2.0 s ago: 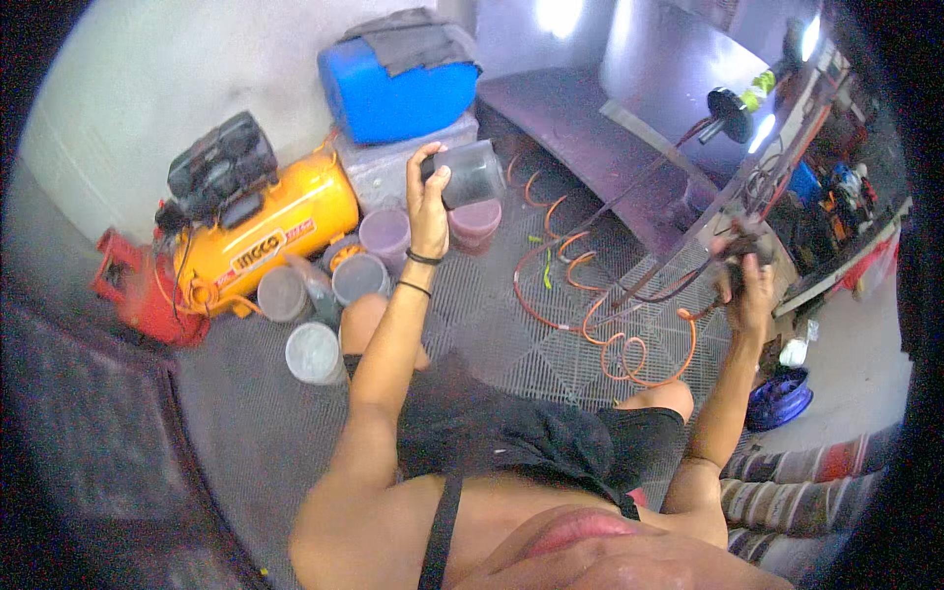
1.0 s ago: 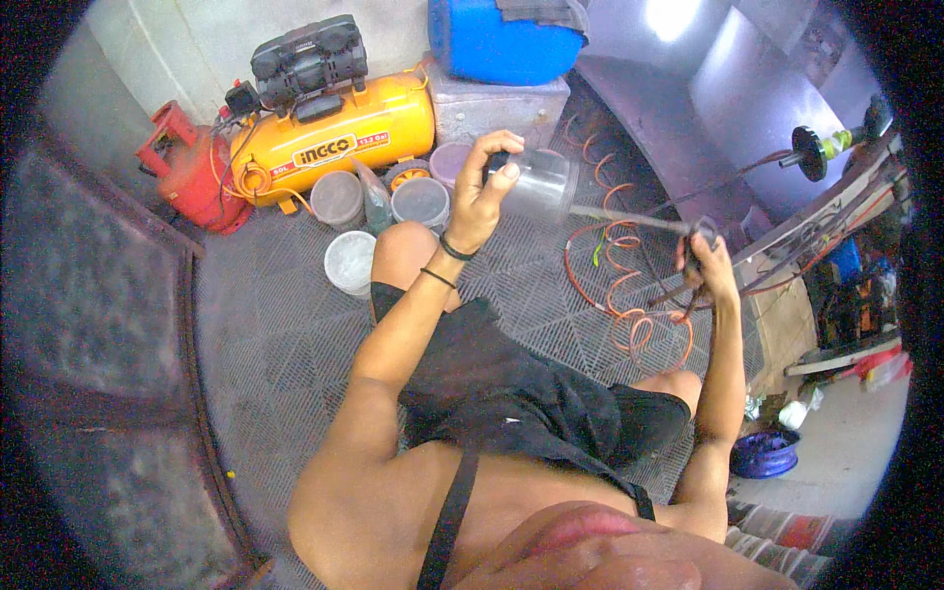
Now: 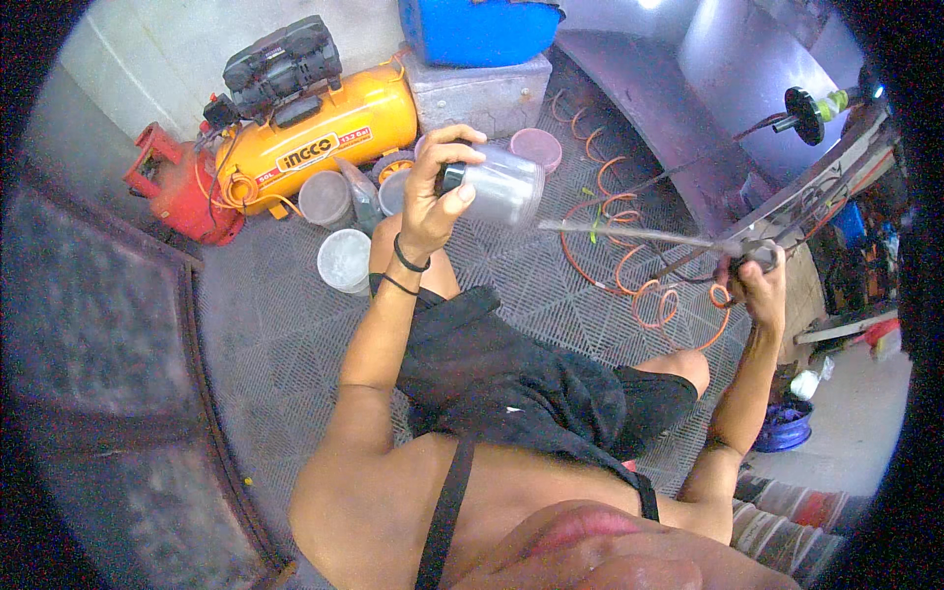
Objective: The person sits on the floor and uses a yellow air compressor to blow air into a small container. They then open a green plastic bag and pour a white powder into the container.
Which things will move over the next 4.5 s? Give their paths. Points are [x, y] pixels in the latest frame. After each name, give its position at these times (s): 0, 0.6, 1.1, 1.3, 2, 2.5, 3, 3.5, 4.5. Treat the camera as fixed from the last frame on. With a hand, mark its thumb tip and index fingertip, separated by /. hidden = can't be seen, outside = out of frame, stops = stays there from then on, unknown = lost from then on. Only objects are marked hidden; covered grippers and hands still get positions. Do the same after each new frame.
clear plastic cup with black base: [494, 187] [465, 213] [441, 187] [438, 169] [463, 196] [468, 205] [447, 152] [459, 178] [447, 193]
air blow gun with long metal nozzle: [749, 252] [765, 213] [740, 239] [738, 256] [724, 246] [702, 235] [716, 291] [675, 262] [751, 265]
left hand: [474, 191]/[477, 159] [428, 218]/[438, 188] [389, 188]/[396, 156] [394, 179]/[392, 152] [424, 198]/[426, 172] [437, 204]/[441, 177] [424, 158]/[436, 142] [424, 172]/[471, 159] [411, 189]/[444, 174]
right hand: [750, 252]/[741, 240] [755, 229]/[736, 228] [737, 245]/[718, 243] [725, 272]/[716, 260] [718, 258]/[701, 251] [695, 241]/[677, 245] [708, 302]/[706, 285] [654, 273]/[668, 253] [773, 257]/[747, 257]

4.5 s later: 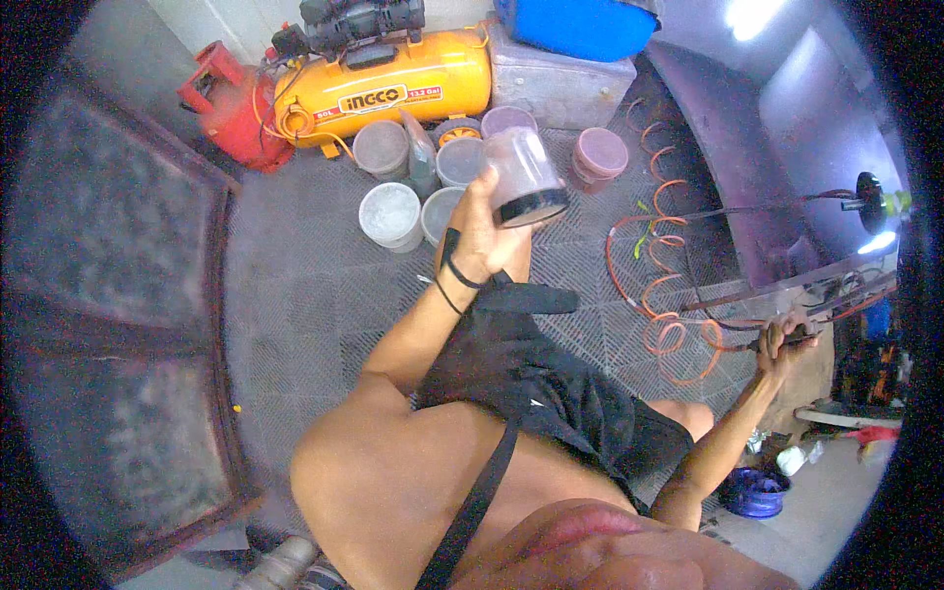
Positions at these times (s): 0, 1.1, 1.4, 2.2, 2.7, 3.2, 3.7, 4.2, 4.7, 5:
air blow gun with long metal nozzle: [785, 336] [757, 372] [761, 382] [781, 339] [783, 313] [782, 308] [775, 274] [783, 306] [787, 282] [773, 275]
right hand: [806, 337]/[783, 328] [764, 386]/[740, 368] [774, 392]/[753, 376] [790, 335]/[771, 328] [788, 317]/[764, 302] [786, 305]/[763, 296] [778, 282]/[750, 268] [787, 314]/[765, 297] [781, 284]/[757, 273] [774, 273]/[753, 264]

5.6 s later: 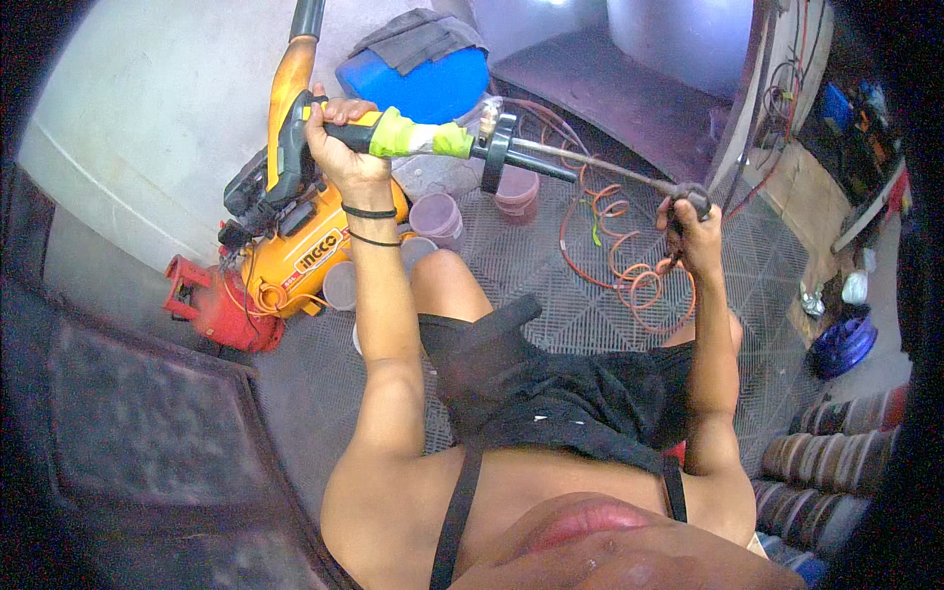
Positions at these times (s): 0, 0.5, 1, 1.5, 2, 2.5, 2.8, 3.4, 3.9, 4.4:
air blow gun with long metal nozzle: [686, 196] [731, 196] [722, 132] [731, 96] [761, 87] [763, 49] [790, 24] [832, 100] [853, 102] [858, 149]
yellow and black powder coating gun: [320, 127] [329, 117] [355, 118] [381, 118] [460, 155] [515, 211] [519, 233] [480, 222] [464, 219] [445, 216]
left hand: [313, 107]/[319, 87] [329, 109]/[333, 77] [371, 115]/[373, 78] [398, 127]/[400, 92] [484, 176]/[482, 151] [517, 208]/[528, 177] [512, 237]/[529, 199] [469, 220]/[472, 196] [468, 214]/[468, 194] [442, 227]/[440, 207]
right hand: [678, 204]/[667, 210] [727, 198]/[737, 181] [712, 129]/[715, 135] [724, 98]/[713, 103] [765, 87]/[761, 57] [759, 36]/outside [795, 41]/[793, 51] [824, 96]/[817, 81] [853, 110]/[842, 102] [861, 141]/[850, 145]

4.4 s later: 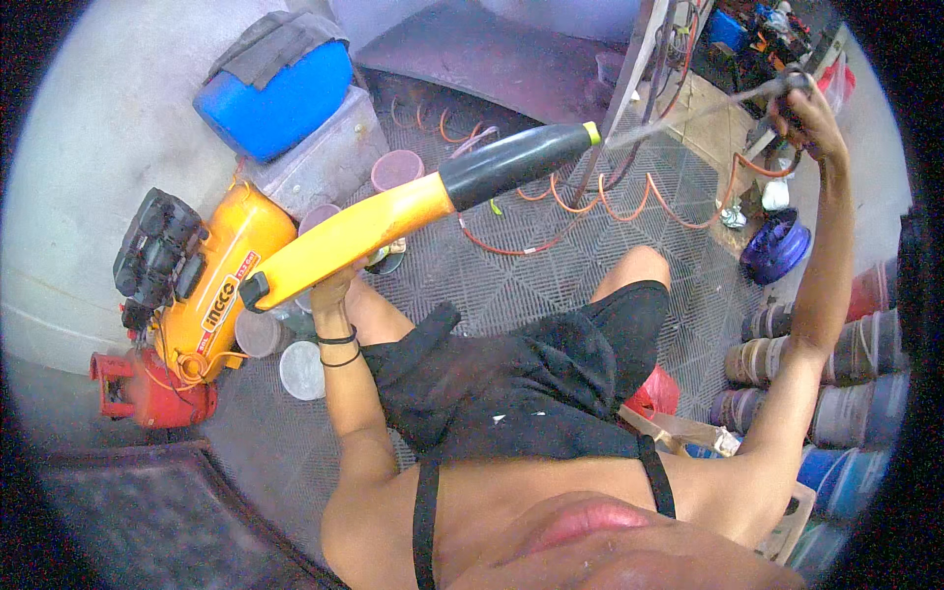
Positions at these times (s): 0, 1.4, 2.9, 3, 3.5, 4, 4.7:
air blow gun with long metal nozzle: [788, 86] [762, 69] [767, 71] [772, 67] [772, 67] [769, 61] [758, 60]
yellow and black powder coating gun: [351, 240] hidden [314, 244] [309, 244] [311, 247] [317, 244] [326, 222]
right hand: [794, 79]/[777, 81] [778, 78]/[753, 87] [787, 79]/[756, 76] [778, 73]/[749, 68] [789, 82]/[760, 78] [788, 80]/[755, 68] [766, 65]/[738, 67]

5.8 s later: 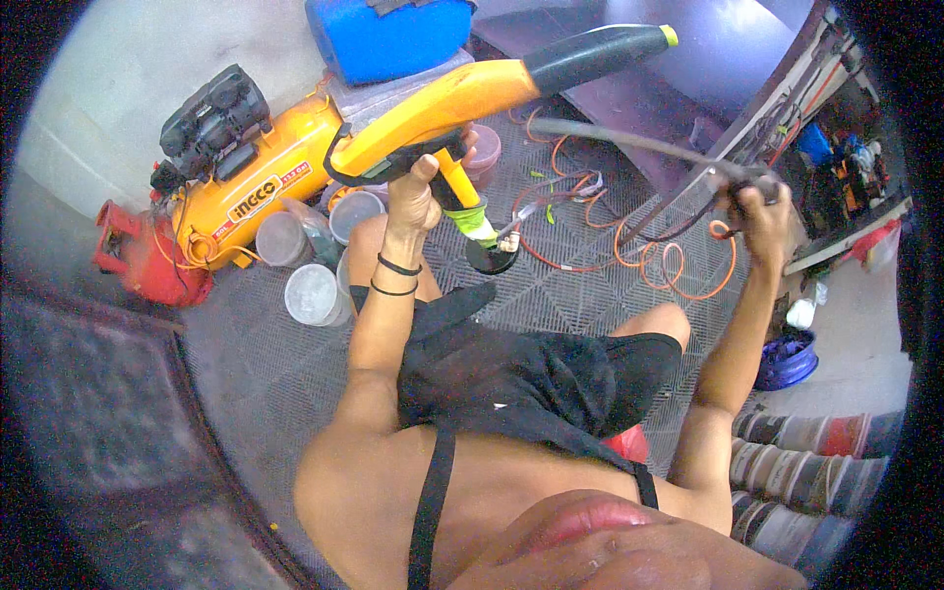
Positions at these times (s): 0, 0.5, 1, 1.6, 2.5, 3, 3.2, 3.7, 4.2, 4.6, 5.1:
air blow gun with long metal nozzle: [751, 178] [759, 148] [765, 96] [832, 180] [748, 261] [733, 276] [743, 291] [740, 286] [712, 274] [744, 323] [735, 329]
yellow and black powder coating gun: [425, 125] [476, 153] [496, 198] [467, 166] [406, 102] [393, 102] [382, 105] [378, 94] [404, 95] [418, 54] [790, 21]
left hand: [428, 156]/[441, 115] [479, 188]/[474, 154] [483, 220]/[489, 190] [452, 201]/[447, 158] [381, 88]/[388, 76] [373, 84]/[380, 78] [360, 83]/[368, 78] [359, 80]/[365, 73] [382, 74]/[389, 70] [412, 28]/[422, 5] [779, 5]/[772, 4]
right hand: [736, 185]/[737, 171] [762, 161]/[759, 133] [780, 113]/[772, 120] [835, 181]/[817, 183] [747, 264]/[733, 260] [731, 280]/[712, 268] [743, 297]/[724, 281] [738, 289]/[720, 280] [704, 274]/[690, 274] [755, 325]/[733, 315] [748, 344]/[722, 334]

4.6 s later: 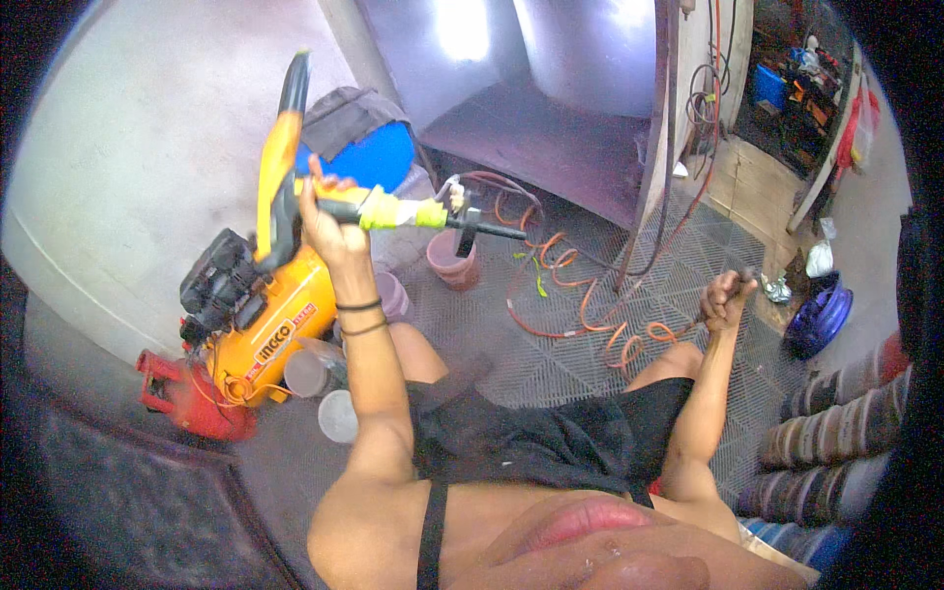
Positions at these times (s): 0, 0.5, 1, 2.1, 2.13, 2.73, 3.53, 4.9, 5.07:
clear plastic cup with black base: hidden hidden hidden hidden hidden [368, 346] [416, 323] [466, 315] [430, 315]
air blow gun with long metal nozzle: [733, 286] [729, 298] [742, 287] [590, 301] [571, 291] [579, 260] [642, 302] hidden hidden
yellow and black powder coating gun: [307, 202] outside outside [569, 64] [569, 64] [569, 64] hidden hidden hidden
left hand: [307, 183]/[312, 162] outside [634, 3]/outside [389, 371]/[368, 350] [390, 378]/[370, 355] [328, 339]/[352, 313] [363, 311]/[384, 285] [462, 296]/[453, 289] [411, 300]/[411, 298]
right hand: [744, 280]/[718, 285] [749, 304]/[718, 310] [763, 298]/[737, 293] [579, 324]/[585, 307] [564, 326]/[569, 308] [567, 283]/[577, 266] [637, 330]/[635, 286] [808, 213]/[791, 218] [835, 165]/[825, 172]

